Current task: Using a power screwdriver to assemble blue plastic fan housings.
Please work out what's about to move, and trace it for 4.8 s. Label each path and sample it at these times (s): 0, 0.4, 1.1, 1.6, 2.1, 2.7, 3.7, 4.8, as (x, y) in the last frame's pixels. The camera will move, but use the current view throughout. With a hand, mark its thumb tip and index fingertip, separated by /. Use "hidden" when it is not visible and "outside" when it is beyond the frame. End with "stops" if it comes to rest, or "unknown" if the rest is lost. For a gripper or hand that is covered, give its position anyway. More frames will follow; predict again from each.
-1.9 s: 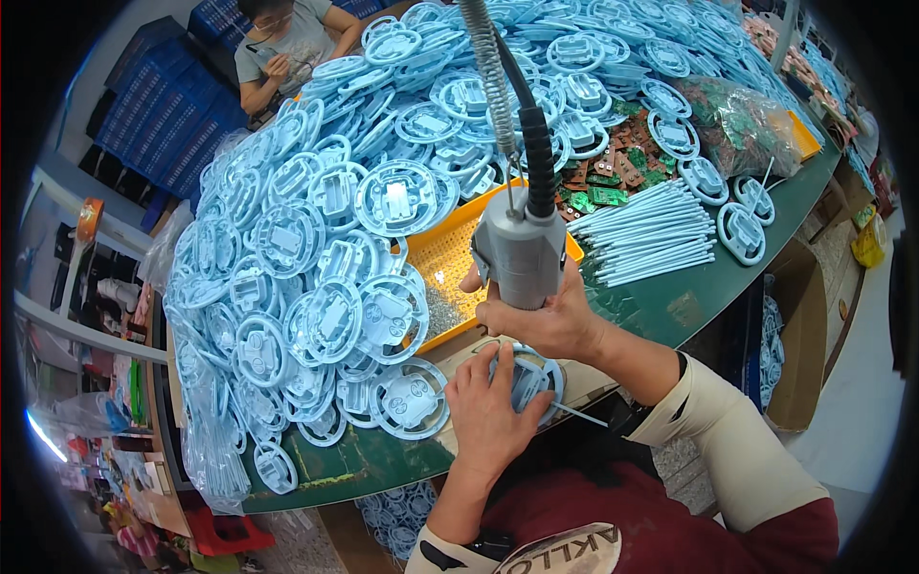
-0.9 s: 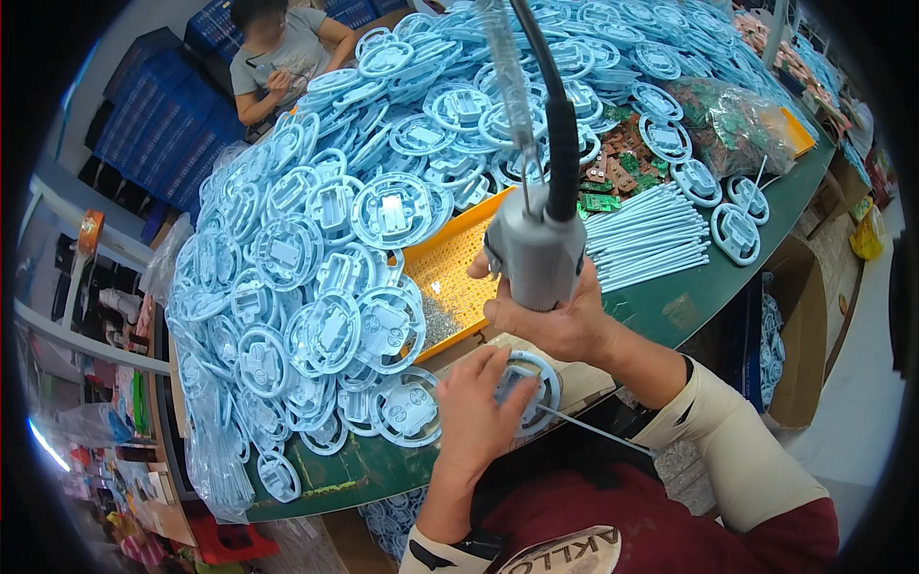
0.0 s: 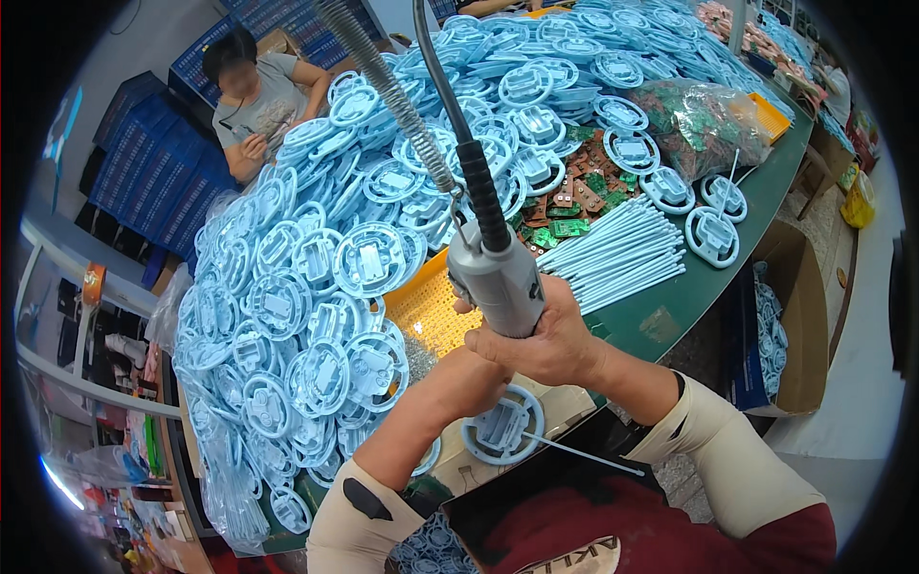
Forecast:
grey power screwdriver: (500, 284) (504, 277) (504, 281) (505, 274) (514, 288) (516, 293) (518, 339) (527, 335)
left hand: (500, 375)/(506, 370) (493, 383)/(497, 380) (473, 381)/(483, 365) (538, 432)/(500, 393) (520, 448)/(487, 410) (515, 446)/(499, 402) (525, 450)/(493, 407) (524, 445)/(495, 406)
right hand: (475, 342)/(467, 288) (481, 336)/(471, 287) (477, 337)/(478, 296) (470, 339)/(468, 305) (471, 356)/(466, 327) (472, 366)/(462, 312) (473, 396)/(464, 358) (486, 395)/(479, 368)

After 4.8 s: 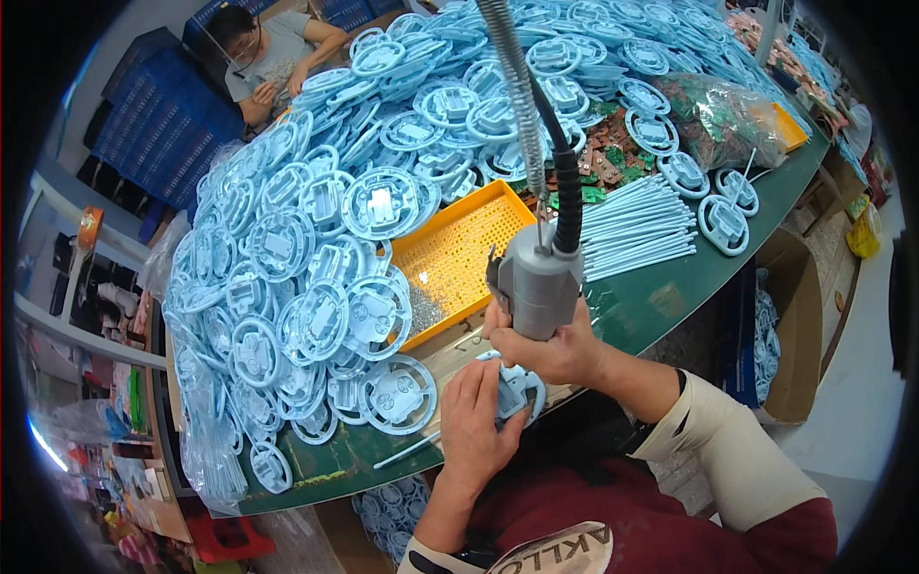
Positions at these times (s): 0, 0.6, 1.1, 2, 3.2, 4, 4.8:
grey power screwdriver: (543, 284) (553, 297) (534, 308) (534, 323) (591, 237) (572, 269) (536, 308)
right hand: (494, 345)/(490, 315) (503, 352)/(488, 310) (495, 356)/(496, 326) (497, 378)/(488, 337) (544, 333)/(511, 274) (523, 340)/(498, 274) (509, 359)/(487, 305)

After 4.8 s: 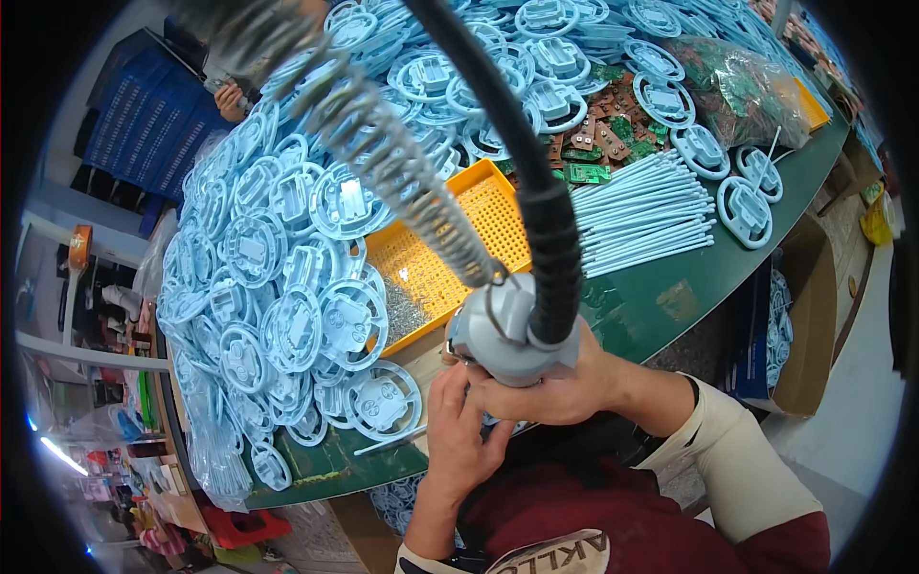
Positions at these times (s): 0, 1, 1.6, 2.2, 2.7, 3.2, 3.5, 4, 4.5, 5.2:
grey power screwdriver: (514, 336) (493, 348) (551, 303) (595, 245) (572, 249) (474, 269) (458, 276) (439, 294) (492, 226) (536, 255)
left hand: (508, 423)/(492, 378) (517, 412)/(497, 379) (521, 407)/(488, 365) (508, 371)/(499, 353) (483, 374)/(462, 349) (519, 414)/(482, 370) (519, 414)/(482, 370) (521, 412)/(485, 372) (519, 411)/(486, 372) (488, 342)/(488, 322)
right hand: (482, 395)/(454, 335) (459, 398)/(436, 333) (473, 382)/(462, 324) (472, 341)/(466, 263) (478, 324)/(475, 258) (420, 336)/(411, 276) (412, 336)/(407, 295) (419, 344)/(400, 312) (407, 312)/(402, 271) (460, 330)/(457, 270)

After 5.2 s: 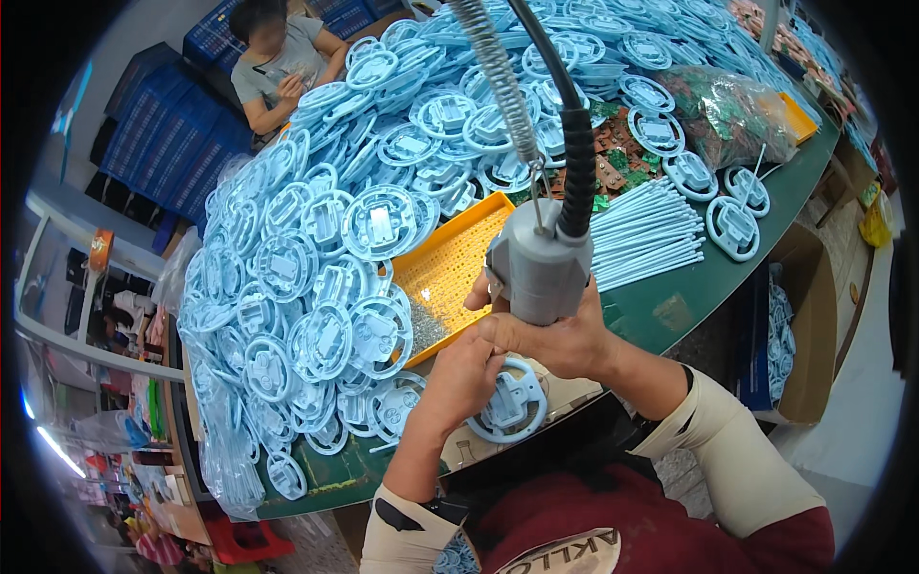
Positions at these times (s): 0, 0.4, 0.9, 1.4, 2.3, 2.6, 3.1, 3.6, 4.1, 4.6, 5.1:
grey power screwdriver: (544, 267) (555, 273) (497, 292) (496, 320) hidden (106, 539) stops
blue round fan housing with rod: (505, 399) (505, 399) (499, 402) (498, 407) (514, 394) (500, 393) (438, 406) (448, 429) (447, 401) (486, 405) (512, 406)
left hand: (502, 355)/(502, 337) (467, 347)/(469, 332) (481, 431)/(465, 404) (463, 424)/(464, 409) (532, 407)/(515, 360) (517, 407)/(480, 354) (457, 426)/(390, 385) (465, 443)/(409, 393) (472, 439)/(398, 393) (465, 428)/(449, 380) (478, 416)/(486, 369)
right hand: (484, 328)/(481, 281) (493, 338)/(490, 284) (482, 327)/(489, 282) (488, 338)/(489, 293) (522, 284)/(513, 239) (547, 261)/(542, 212) (505, 405)/(482, 370) (507, 446)/(473, 413) (505, 419)/(487, 398) (538, 353)/(542, 320) (410, 228)/(430, 150)

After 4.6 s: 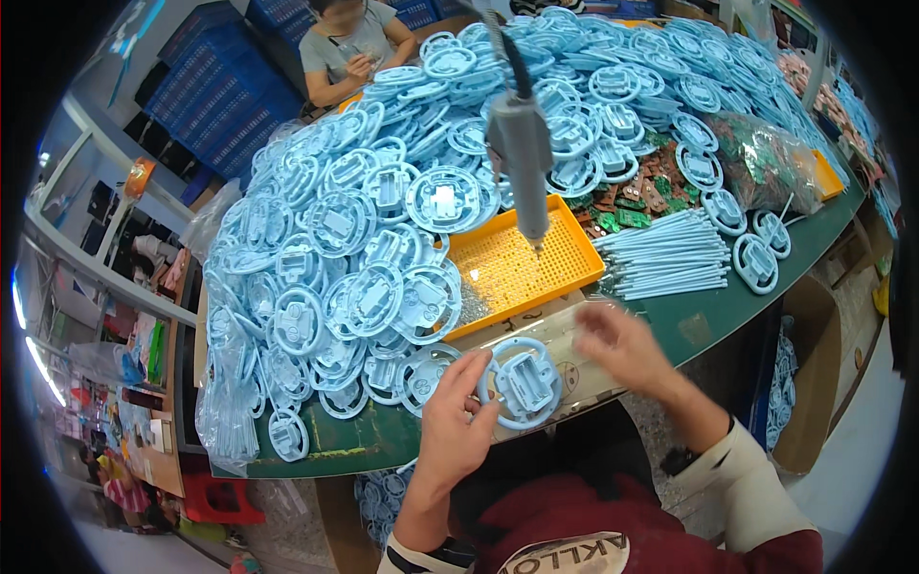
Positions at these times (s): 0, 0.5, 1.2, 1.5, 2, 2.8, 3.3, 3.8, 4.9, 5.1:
grey power screwdriver: (523, 162) (523, 162) (517, 193) (596, 253) (555, 271) (562, 297) (589, 219) (624, 192) (672, 159) (671, 175)
blue round fan housing with rod: (521, 383) (539, 394) stops
left hand: (494, 406)/(487, 356) (504, 399)/(519, 356) (554, 418)/(527, 373) (547, 420)/(547, 383) (545, 419)/(551, 395) (545, 422)/(551, 396) (535, 388)/(522, 360) (548, 344)/(546, 335) (542, 377)/(545, 371) (530, 365)/(532, 357)
right hand: (574, 343)/(579, 316) (481, 204)/(505, 141) (474, 247)/(480, 218) (538, 306)/(538, 259) (505, 323)/(499, 283) (507, 348)/(513, 338) (530, 292)/(513, 240) (562, 243)/(567, 197) (609, 234)/(576, 182) (576, 248)/(560, 194)

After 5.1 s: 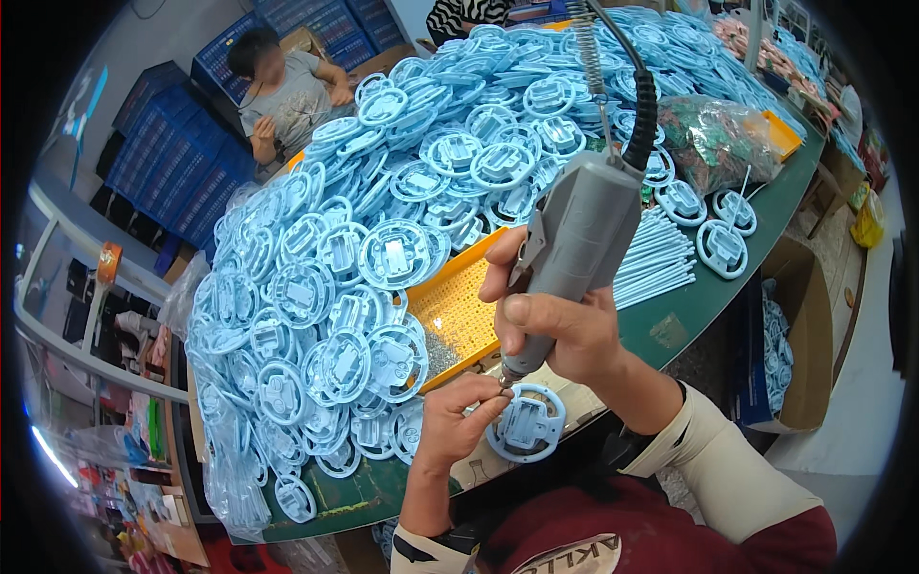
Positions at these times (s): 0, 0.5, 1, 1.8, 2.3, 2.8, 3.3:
grey power screwdriver: (574, 251) (730, 168) (735, 162) (550, 230) (480, 236) stops
left hand: (506, 402)/(506, 395) (487, 385)/(484, 380) (502, 400)/(513, 401) (508, 376)/(503, 370) (485, 409)/(481, 393) (397, 562)/(361, 514) outside
right hand: (513, 305)/(493, 250) (519, 269)/(515, 218) (521, 313)/(495, 251) (487, 294)/(496, 238) (534, 436)/(516, 395) (545, 437)/(526, 406) (551, 425)/(535, 404)

